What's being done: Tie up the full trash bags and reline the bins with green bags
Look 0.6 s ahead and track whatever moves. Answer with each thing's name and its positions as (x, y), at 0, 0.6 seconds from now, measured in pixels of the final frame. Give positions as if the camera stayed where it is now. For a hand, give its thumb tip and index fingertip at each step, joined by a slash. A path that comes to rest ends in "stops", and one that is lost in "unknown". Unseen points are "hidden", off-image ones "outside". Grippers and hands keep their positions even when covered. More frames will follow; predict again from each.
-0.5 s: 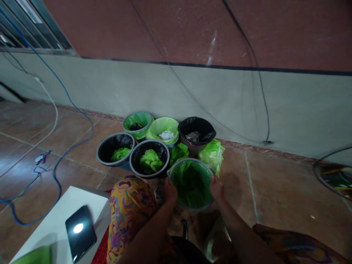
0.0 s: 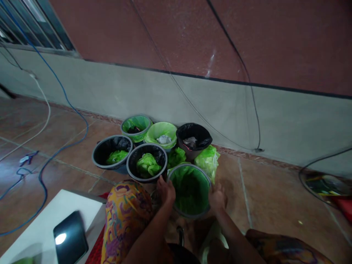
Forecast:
left hand: (169, 182)/(162, 176) (169, 191)/(169, 183)
right hand: (212, 187)/(214, 184) (185, 170)/(181, 166)

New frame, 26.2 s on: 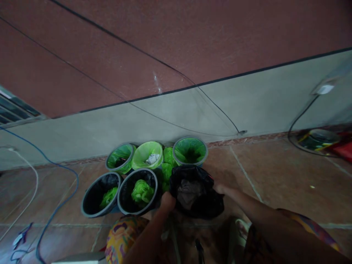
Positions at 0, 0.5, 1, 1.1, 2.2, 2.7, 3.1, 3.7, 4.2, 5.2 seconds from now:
black drawstring trash bag: (195, 192) (195, 189) (194, 185) (194, 185) (198, 191) (196, 191) (196, 188) (197, 191) stops

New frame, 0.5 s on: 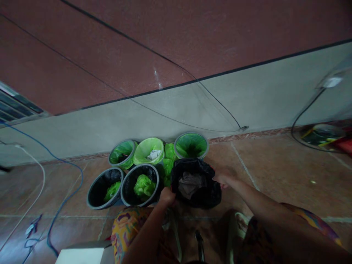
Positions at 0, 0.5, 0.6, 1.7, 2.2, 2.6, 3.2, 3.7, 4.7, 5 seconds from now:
left hand: (175, 196)/(175, 199) (164, 181)/(164, 182) (164, 180)/(164, 181) (190, 165)/(191, 162) (191, 171)/(192, 165) (187, 167)/(189, 169) (198, 177)/(197, 179) (192, 170)/(193, 176) (190, 172)/(191, 176) (189, 170)/(191, 171)

